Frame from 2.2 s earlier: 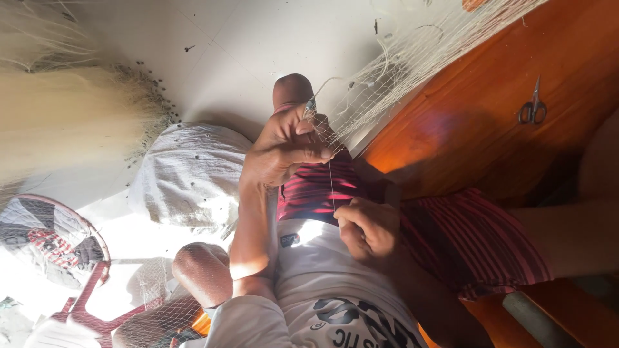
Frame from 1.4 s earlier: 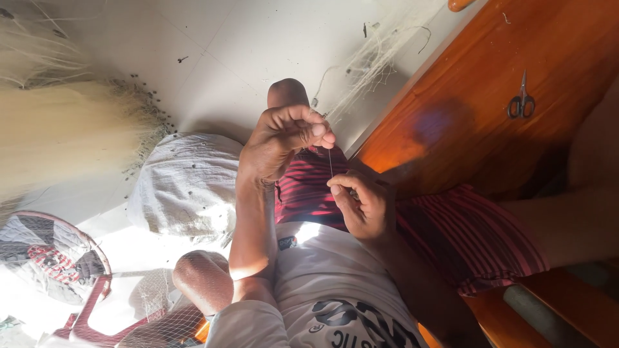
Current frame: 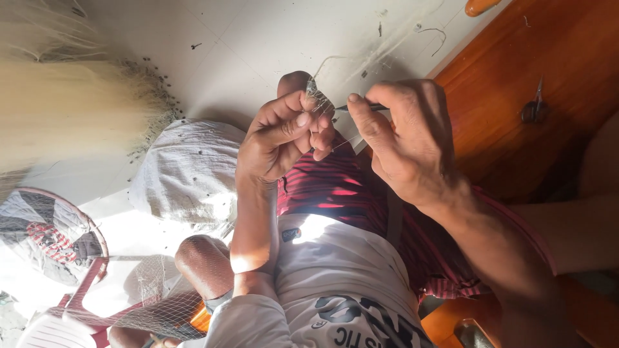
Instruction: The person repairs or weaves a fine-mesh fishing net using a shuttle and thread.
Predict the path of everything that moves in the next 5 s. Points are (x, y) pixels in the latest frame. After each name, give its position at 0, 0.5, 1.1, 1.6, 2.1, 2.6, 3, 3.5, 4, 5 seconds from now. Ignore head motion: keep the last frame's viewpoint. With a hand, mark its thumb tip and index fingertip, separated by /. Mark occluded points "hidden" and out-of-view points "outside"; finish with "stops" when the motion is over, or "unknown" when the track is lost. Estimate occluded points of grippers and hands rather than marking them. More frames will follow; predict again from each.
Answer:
fine-mesh fishing net with small weights: (372, 60) (375, 69) (413, 62) (412, 59) (407, 59) (371, 61) (374, 65) (375, 63) (386, 67) (387, 66)
gray netting shuttle with thread: (366, 107) (349, 123) (339, 153) (340, 156) (342, 160) (367, 184) (364, 191) hidden hidden hidden
left hand: (306, 117)/(312, 108) (316, 121)/(323, 115) (329, 144)/(331, 144) (331, 144)/(335, 144) (325, 138)/(332, 139) (308, 121)/(320, 117) (306, 123)/(314, 117) (308, 126)/(316, 127) (323, 135)/(321, 123) (328, 149)/(307, 125)
right hand: (368, 103)/(342, 94) (349, 118)/(343, 119) (334, 154)/(337, 152) (345, 149)/(348, 160) (310, 177)/(304, 191) (381, 187)/(372, 175) (377, 189)/(372, 174) (337, 146)/(334, 135) (327, 178)/(318, 170) (356, 175)/(362, 156)

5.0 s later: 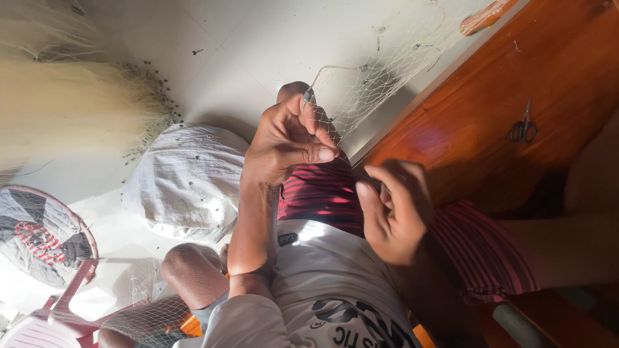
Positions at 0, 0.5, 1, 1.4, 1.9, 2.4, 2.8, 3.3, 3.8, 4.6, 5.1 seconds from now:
fine-mesh fishing net with small weights: (392, 77) (406, 83) (419, 77) (422, 76) (427, 76) (443, 78) (445, 78) (444, 73) (429, 77) (412, 86) (402, 67)
gray netting shuttle with thread: hidden hidden hidden hidden hidden hidden hidden (365, 219) (382, 206) (403, 212) (388, 196)
left hand: (332, 154)/(312, 131) (337, 159)/(318, 137) (338, 163)/(317, 143) (338, 165)/(317, 144) (339, 165)/(320, 142) (337, 161)/(322, 144) (332, 158)/(316, 143) (341, 156)/(349, 136) (341, 151)/(345, 146) (336, 125)/(342, 126) (320, 114)/(323, 111)
right hand: (360, 180)/(367, 163) (362, 182)/(357, 176) (348, 189)/(341, 189) (343, 187)/(337, 195) (347, 189)/(341, 191) (345, 190)/(340, 198) (340, 191)/(334, 202) (344, 207)/(342, 210) (363, 199)/(358, 199) (385, 209)/(378, 208) (367, 195)/(364, 195)

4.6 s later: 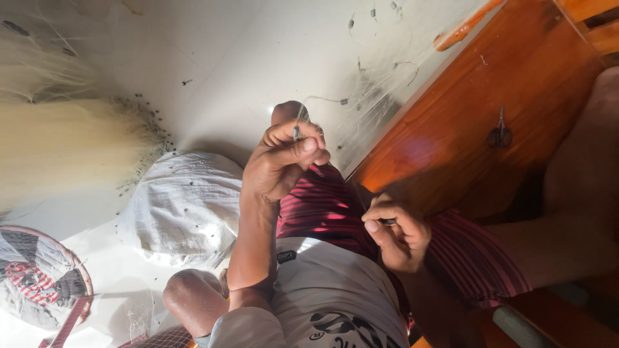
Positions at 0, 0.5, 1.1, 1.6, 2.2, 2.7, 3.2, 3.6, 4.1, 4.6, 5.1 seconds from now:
fine-mesh fishing net with small weights: (382, 102) (372, 85) (376, 91) (372, 88) (404, 87) (393, 89) (392, 92) (406, 89) stops
gray netting shuttle with thread: (386, 221) (371, 206) (363, 217) (364, 213) (356, 241) (378, 181) (339, 169) (334, 181) (335, 181) (328, 187) (327, 199)
left hand: (315, 143)/(321, 143) (300, 133)/(301, 130) (313, 173)/(310, 129) (308, 170)/(298, 128) (313, 192)/(311, 156) (297, 173)/(288, 133) (309, 183)/(310, 143) (324, 192)/(322, 146) (324, 193)/(323, 152) (325, 188)/(326, 154) (327, 185)/(323, 150)
right hand: (368, 219)/(362, 219) (351, 207)/(348, 208) (342, 219)/(338, 220) (347, 214)/(342, 214) (330, 240)/(329, 234) (373, 189)/(365, 162) (348, 166)/(324, 169) (353, 176)/(338, 180) (354, 177)/(343, 181) (341, 184)/(330, 185) (326, 220)/(314, 228)

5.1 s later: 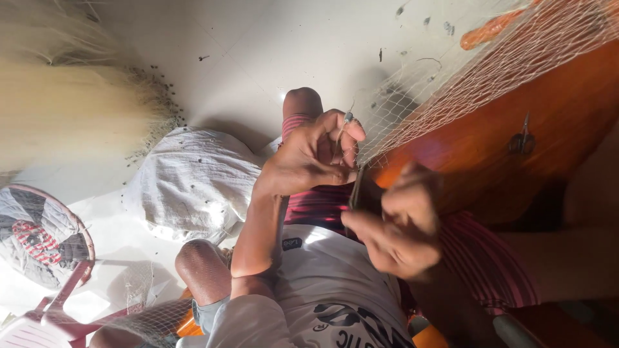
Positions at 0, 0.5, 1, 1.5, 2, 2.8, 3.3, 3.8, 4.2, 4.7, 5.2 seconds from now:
gray netting shuttle with thread: (356, 191) (363, 183) (424, 196) (425, 161) (358, 172) (360, 176) (359, 175) (363, 174) (359, 175) (364, 161) (426, 186)
left hand: (353, 177)/(354, 141) (345, 193)/(359, 147) (342, 184)/(350, 141) (337, 188)/(351, 146) (338, 189)/(352, 148) (338, 189)/(355, 147) (347, 186)/(355, 150) (348, 188)/(356, 150) (349, 186)/(354, 151) (352, 177)/(357, 142) (355, 174)/(361, 136)
right hand: (353, 213)/(340, 220) (373, 183)/(362, 187) (390, 241)/(376, 251) (372, 187)/(365, 183) (368, 178)/(362, 175) (367, 178)/(368, 176) (367, 180)/(370, 173) (372, 176)/(370, 177) (370, 178)/(366, 175) (351, 177)/(344, 167) (404, 195)/(408, 180)

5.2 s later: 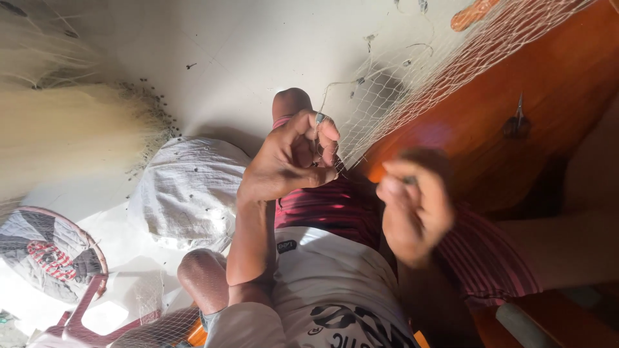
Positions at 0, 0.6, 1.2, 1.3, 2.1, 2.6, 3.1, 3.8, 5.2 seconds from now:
fine-mesh fishing net with small weights: (430, 75) (420, 79) (405, 81) (398, 79) (386, 82) (395, 81) (401, 80) (410, 80) (434, 91)
gray netting shuttle with thread: (408, 180) (378, 155) (381, 152) (377, 151) (378, 164) (375, 169) (370, 172) (359, 177) (388, 203)
left hand: (337, 174)/(338, 135) (330, 162)/(332, 134) (336, 163)/(314, 138) (335, 164)/(312, 138) (332, 164)/(304, 139) (331, 168)/(306, 141) (331, 171)/(306, 144) (332, 171)/(299, 151) (335, 182)/(320, 162)
right hand: (386, 191)/(390, 176) (355, 161)/(353, 161) (357, 158)/(354, 153) (358, 158)/(352, 149) (351, 153)/(348, 152) (353, 153)/(353, 148) (346, 156)/(345, 155) (344, 163)/(344, 165) (367, 196)/(366, 198)

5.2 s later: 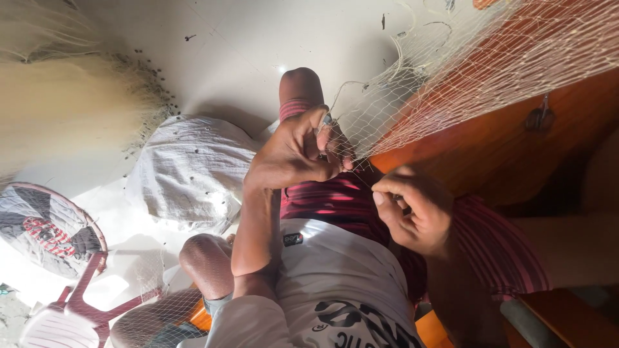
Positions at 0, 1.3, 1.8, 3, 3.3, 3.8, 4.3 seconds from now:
fine-mesh fishing net with small weights: (455, 79) (466, 95) (465, 96) (385, 57) (383, 70) (390, 78) (396, 71)
gray netting shuttle with thread: (399, 198) (410, 206) (378, 232) (350, 179) (350, 181) (362, 163) (375, 142)
left hand: (342, 174)/(328, 152) (347, 187)/(337, 169) (336, 185)/(329, 166) (312, 128)/(318, 128) (307, 139)/(316, 135) (324, 155)/(319, 153) (319, 151)/(316, 141)
right hand: (377, 190)/(375, 192) (386, 208)/(382, 207) (355, 224)/(353, 230) (336, 171)/(331, 170) (334, 173)/(329, 172) (368, 138)/(356, 138) (347, 139)/(345, 136)

